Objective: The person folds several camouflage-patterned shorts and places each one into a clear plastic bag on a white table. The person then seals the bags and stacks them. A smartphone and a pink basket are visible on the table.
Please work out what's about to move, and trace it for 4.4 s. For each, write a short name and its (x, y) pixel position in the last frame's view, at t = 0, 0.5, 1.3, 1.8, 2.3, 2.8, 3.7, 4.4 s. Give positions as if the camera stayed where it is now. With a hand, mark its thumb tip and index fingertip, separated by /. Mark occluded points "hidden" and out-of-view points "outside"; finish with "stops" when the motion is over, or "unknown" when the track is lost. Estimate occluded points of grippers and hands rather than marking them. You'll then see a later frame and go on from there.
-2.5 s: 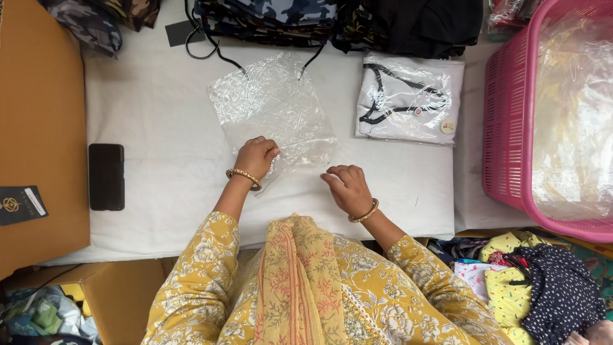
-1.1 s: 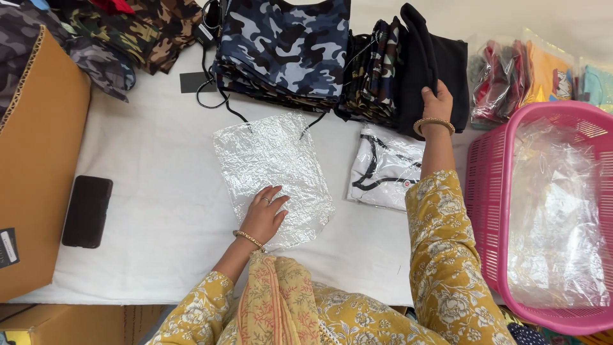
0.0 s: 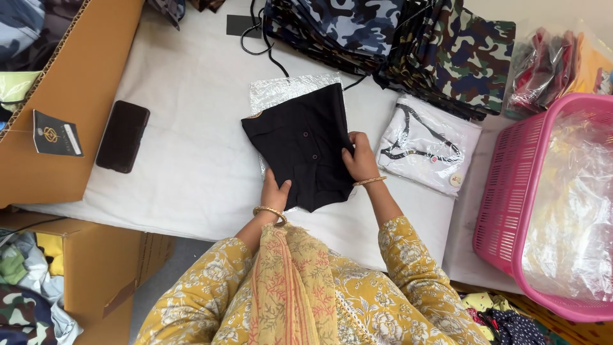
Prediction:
clear plastic bag: (292, 125) (292, 125) (294, 127) (306, 124) (339, 141) (349, 149) (339, 147) (337, 148)
black folded shorts: (305, 146) (312, 145) (352, 205) (337, 203) (329, 181) (337, 152) stops
left hand: (289, 180)/(273, 162) (311, 204)/(316, 182) (303, 196)/(303, 172) (311, 163)/(311, 163) (349, 197)/(358, 187) (346, 214)/(356, 202) (309, 196)/(310, 182) (300, 196)/(292, 174)
right hand: (345, 150)/(351, 139) (316, 148)/(324, 134) (370, 222)/(364, 207) (356, 215)/(346, 200) (340, 188)/(337, 184) (332, 164)/(344, 154) (333, 155)/(326, 134) (323, 191)/(325, 166)

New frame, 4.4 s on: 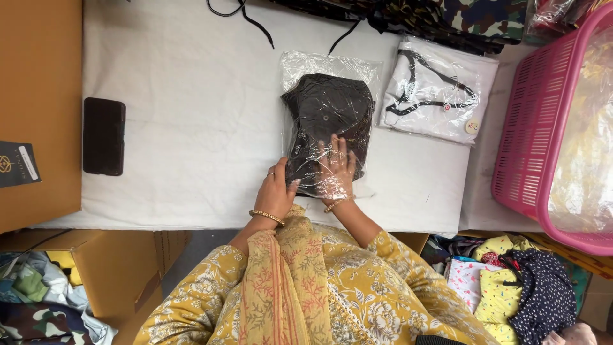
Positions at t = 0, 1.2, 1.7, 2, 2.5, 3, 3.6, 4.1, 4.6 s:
black folded shorts: (328, 132) (334, 116) (335, 126) (329, 126) (334, 127) (336, 124) (335, 126) stops
left hand: (295, 179)/(284, 156) (299, 168)/(299, 156) (312, 185)/(305, 161) (317, 190)/(310, 166) (304, 187)/(303, 166) (304, 187)/(302, 170) (293, 170)/(296, 156) (294, 154)/(297, 154) (294, 155)/(297, 155)
right hand: (321, 167)/(320, 140) (325, 156)/(324, 149) (332, 164)/(331, 144) (302, 117)/(302, 95) (317, 95)/(315, 93) (306, 102)/(298, 85) (294, 106)/(292, 77) (298, 108)/(284, 83) (321, 111)/(335, 84)

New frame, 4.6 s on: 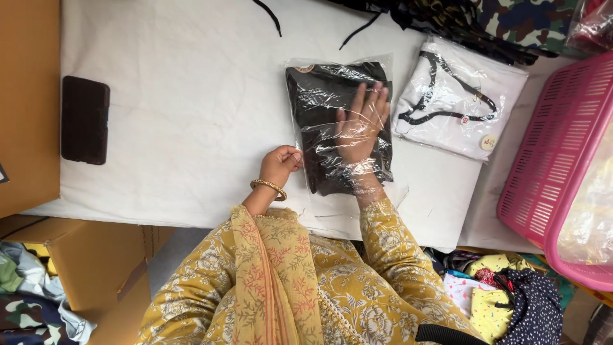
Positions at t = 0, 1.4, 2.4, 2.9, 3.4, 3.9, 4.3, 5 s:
clear plastic bag: (341, 127) (342, 126) (333, 120) (332, 120) (336, 118) (338, 137) (328, 106) (328, 139)
black folded shorts: (341, 127) (342, 126) (334, 115) (332, 114) (337, 114) (338, 132) (328, 106) (328, 137)
left hand: (299, 153)/(302, 153) (301, 151)/(304, 151) (284, 144)/(294, 147) (298, 154)/(293, 145) (310, 158)/(303, 149) (289, 158)/(289, 152) (319, 136)/(316, 92) (311, 175)/(315, 144)
right hand: (332, 110)/(351, 82) (338, 92)/(365, 68) (296, 181)/(290, 157) (337, 171)/(361, 145) (340, 132)/(361, 107) (333, 203)/(345, 176) (365, 218)/(360, 208) (331, 149)/(339, 121)

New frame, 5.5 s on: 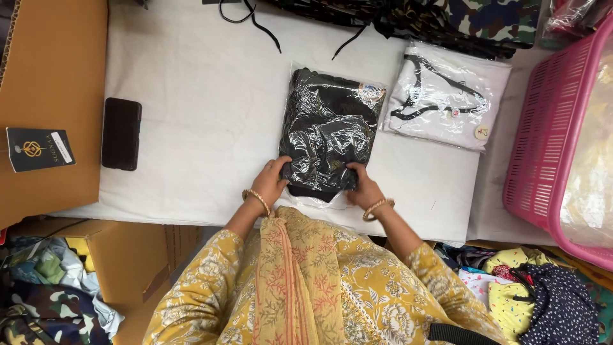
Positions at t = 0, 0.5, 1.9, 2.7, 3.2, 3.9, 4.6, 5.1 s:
clear plastic bag: (330, 136) (320, 116) (328, 116) (327, 121) (324, 114) (318, 113) (316, 109) (310, 105)
black folded shorts: (330, 134) (320, 111) (327, 112) (326, 116) (323, 110) (318, 109) (316, 108) (310, 105)
left hand: (286, 183)/(289, 159) (264, 181)/(263, 157) (264, 164)/(260, 156) (295, 172)/(289, 165) (295, 168)/(290, 160) (281, 171)/(277, 164) (283, 174)/(283, 171) (277, 151)/(274, 158)
right hand: (347, 192)/(349, 167) (363, 176)/(369, 164) (327, 169)/(316, 146) (306, 150)/(303, 129) (297, 108)/(298, 88) (327, 156)/(340, 133) (365, 172)/(359, 166) (354, 150)/(358, 150)

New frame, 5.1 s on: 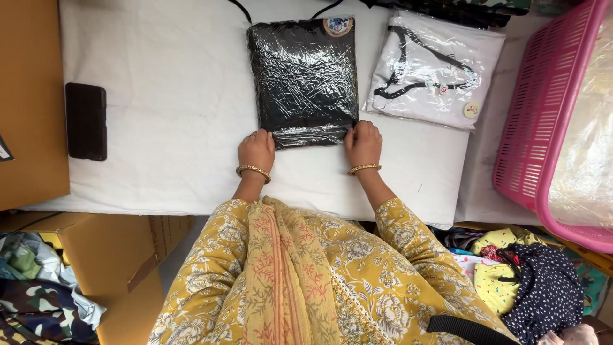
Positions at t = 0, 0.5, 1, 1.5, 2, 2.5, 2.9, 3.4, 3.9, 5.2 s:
clear plastic bag: (304, 82) (306, 91) (411, 45) (424, 78) (448, 78) (437, 78) (436, 77) (433, 79) (426, 77) (441, 91)
black folded shorts: (304, 82) (306, 91) (411, 45) (424, 78) (448, 78) (437, 78) (436, 77) (433, 79) (426, 77) (441, 91)
left hand: (269, 133)/(266, 140) (270, 132)/(265, 142) (258, 104)/(264, 105) (354, 104)/(346, 76) (396, 114)/(400, 83) (396, 90)/(382, 53) (400, 83)/(392, 44) (439, 85)/(447, 47) (436, 81)/(445, 44) (278, 122)/(301, 113)
right hand: (350, 131)/(355, 131) (307, 151)/(304, 132) (454, 89)/(450, 72) (476, 82)/(470, 78) (504, 77)/(508, 74) (493, 76)/(487, 81) (492, 73)/(486, 80) (494, 69)/(488, 77) (488, 66)/(488, 69) (387, 131)/(370, 128)

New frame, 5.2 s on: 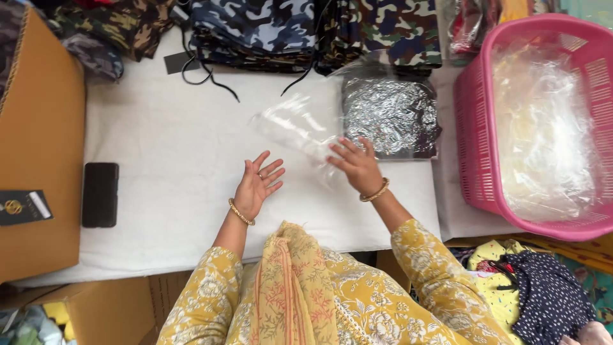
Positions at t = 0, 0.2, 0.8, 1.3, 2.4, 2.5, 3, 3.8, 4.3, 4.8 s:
clear plastic bag: (321, 120) (265, 168) (189, 127) (210, 131) (198, 134) (198, 134) (198, 134) (198, 134) (198, 134) (186, 137)
green, navy and brown camouflage shorts: (397, 31) (397, 31) (397, 31) (397, 31) (390, 25) (399, 21) (317, 41) (273, 165) (260, 153) (310, 167)
left hand: (252, 160)/(272, 155) (236, 182)/(233, 176) (207, 159)/(192, 133) (263, 173)/(264, 150) (270, 197)/(284, 180) (265, 197)/(280, 182) (227, 164)/(243, 153) (273, 205)/(254, 197) (295, 220)/(291, 197) (260, 196)/(264, 177)
right hand: (342, 158)/(328, 157) (311, 183)/(296, 180) (288, 190)/(279, 168) (289, 197)/(280, 177) (338, 45)/(363, 12) (356, 32)/(370, 16) (371, 90)/(358, 73) (313, 183)/(320, 173) (280, 178)/(293, 156) (350, 188)/(344, 166)

